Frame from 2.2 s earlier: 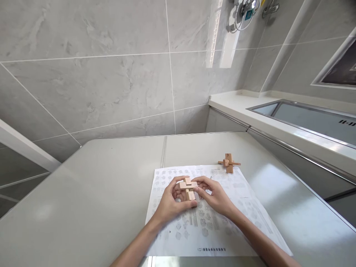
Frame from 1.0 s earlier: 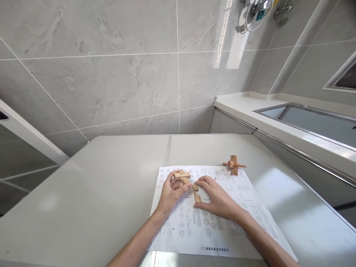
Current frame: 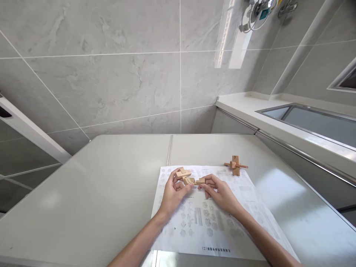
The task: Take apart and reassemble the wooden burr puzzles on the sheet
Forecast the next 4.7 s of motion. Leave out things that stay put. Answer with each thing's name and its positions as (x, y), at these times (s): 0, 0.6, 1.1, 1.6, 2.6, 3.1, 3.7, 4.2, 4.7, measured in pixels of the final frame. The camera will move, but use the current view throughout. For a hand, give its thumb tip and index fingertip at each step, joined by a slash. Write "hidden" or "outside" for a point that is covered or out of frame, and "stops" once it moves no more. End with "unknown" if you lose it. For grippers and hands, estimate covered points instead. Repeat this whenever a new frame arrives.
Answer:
light wooden burr puzzle: (185, 176) (193, 185) (195, 189) (195, 187) (200, 194) (210, 170) (222, 167) stops
left hand: (194, 183)/(184, 170) (203, 197)/(195, 175) (205, 202)/(199, 179) (205, 202)/(198, 178) (210, 214)/(204, 183) (196, 186)/(193, 177) (195, 187)/(194, 182) (197, 191)/(198, 190) (197, 192)/(198, 191)
right hand: (202, 182)/(202, 183) (202, 187)/(199, 182) (202, 190)/(197, 186) (203, 184)/(199, 182) (203, 188)/(211, 203) (213, 171)/(212, 178) (222, 166)/(225, 173) (207, 178)/(210, 184) (206, 178)/(209, 184)

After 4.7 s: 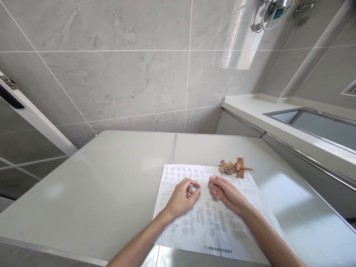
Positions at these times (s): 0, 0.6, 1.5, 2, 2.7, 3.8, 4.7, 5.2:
brown wooden cross puzzle: (240, 168) (240, 168) (240, 168) (240, 168) (241, 164) (234, 160) (201, 188) (202, 190)
left hand: (201, 190)/(201, 190) (201, 190)/(201, 190) (202, 191)/(202, 191) (203, 190)/(202, 190) (202, 189)/(201, 190) (202, 189)/(202, 189) (210, 208)/(199, 174) (211, 214)/(201, 176)
right hand: (210, 177)/(213, 183) (210, 178)/(213, 184) (211, 177)/(213, 183) (212, 177)/(220, 185) (238, 164)/(242, 176) (225, 168)/(223, 175) (208, 184)/(205, 191) (208, 189)/(209, 195)

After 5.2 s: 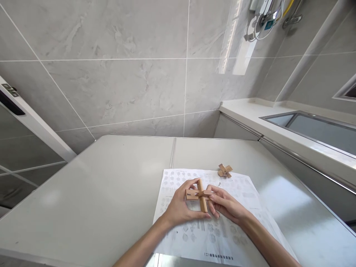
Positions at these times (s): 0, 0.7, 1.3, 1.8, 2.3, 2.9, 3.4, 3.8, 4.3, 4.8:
brown wooden cross puzzle: (201, 195) (202, 185) (209, 177) (205, 180) (201, 185) (199, 190) (202, 193) (204, 192) (204, 192) (207, 190)
flat brown notched wooden slat: hidden (198, 191) (189, 176) (173, 175) (172, 175) stops
flat brown notched wooden slat: hidden hidden (206, 172) (202, 175) (198, 179) (195, 185) stops
left hand: (212, 220)/(201, 180) (200, 192)/(192, 192) (186, 176)/(184, 176) (171, 175)/(172, 175) (178, 172)/(179, 175) (193, 182)/(191, 191) (193, 183)/(193, 192) (192, 182)/(192, 190) stops
right hand: (208, 194)/(209, 200) (206, 192)/(207, 199) (211, 184)/(211, 190) (208, 186)/(210, 195) (205, 191)/(207, 199) (207, 195)/(197, 185) (208, 196)/(201, 187) (208, 190)/(201, 185) (207, 190)/(202, 186) (208, 187)/(205, 185)

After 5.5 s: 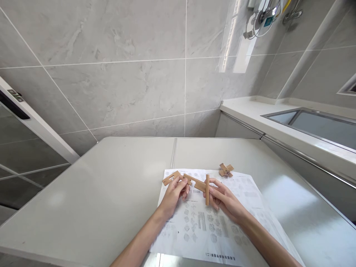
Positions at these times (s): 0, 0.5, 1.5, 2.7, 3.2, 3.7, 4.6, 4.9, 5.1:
light wooden burr puzzle: (226, 171) (226, 171) (226, 171) (226, 171) (226, 171) (226, 171) (225, 171) (219, 171) (212, 172)
brown wooden cross puzzle: (207, 190) (203, 195) (191, 193) (183, 180) (179, 183) stops
flat brown notched wooden slat: (195, 182) (184, 194) (187, 190) (178, 177) (172, 180) stops
left hand: (189, 177)/(186, 185) (187, 178)/(182, 190) (194, 190)/(193, 188) (184, 185)/(181, 172) (202, 208)/(207, 193) (200, 208)/(204, 195) (200, 208)/(205, 196) (200, 207)/(205, 196) (200, 204)/(203, 194)
right hand: (208, 186)/(205, 185) (203, 189)/(202, 185) (202, 204)/(195, 199) (204, 197)/(198, 195) (208, 191)/(204, 192) (213, 186)/(212, 185) (221, 179)/(224, 169) (219, 183)/(218, 174) (214, 180)/(213, 176)

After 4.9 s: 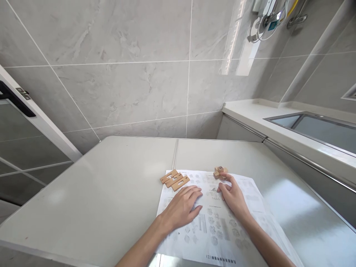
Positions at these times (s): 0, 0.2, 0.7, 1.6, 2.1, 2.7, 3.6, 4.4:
light wooden burr puzzle: (220, 173) (213, 174) (201, 193) (203, 199) (204, 200) (201, 195) stops
left hand: (202, 208)/(206, 197) (201, 205)/(204, 195) (208, 206)/(201, 184) (210, 216)/(205, 193) (213, 218)/(200, 192) (208, 207)/(200, 188) (208, 204)/(200, 185) (206, 202)/(199, 182)
right hand: (220, 185)/(220, 176) (215, 182)/(214, 177) (211, 190)/(203, 188) (202, 207)/(201, 212) (208, 205)/(202, 197) (204, 203)/(200, 191) (205, 194)/(203, 187) (219, 182)/(213, 189)

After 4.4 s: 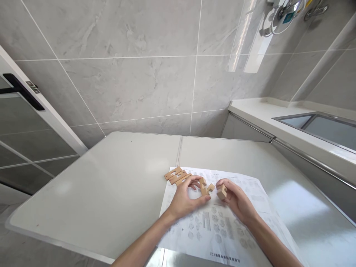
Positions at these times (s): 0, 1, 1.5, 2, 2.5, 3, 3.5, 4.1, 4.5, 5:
light wooden burr puzzle: (205, 190) (203, 195) (203, 196) (199, 197) (193, 192) (188, 187) (183, 183) stops
light notched wooden piece: (222, 193) (215, 196) (214, 199) (204, 199) (199, 196) (193, 193) (188, 190) stops
light notched wooden piece: (210, 188) (209, 191) (208, 196) (202, 197) (196, 193) (190, 189) (185, 186) stops
left hand: (211, 199)/(203, 179) (207, 206)/(210, 187) (213, 216)/(212, 187) (213, 214)/(209, 185) (195, 195)/(202, 181) (187, 193)/(199, 178) (206, 213)/(212, 215) stops
right hand: (224, 180)/(218, 187) (214, 184)/(211, 186) (212, 186)/(208, 189) (210, 189)/(205, 189) (212, 186)/(209, 186) (212, 186)/(210, 188) (211, 187)/(209, 190) stops

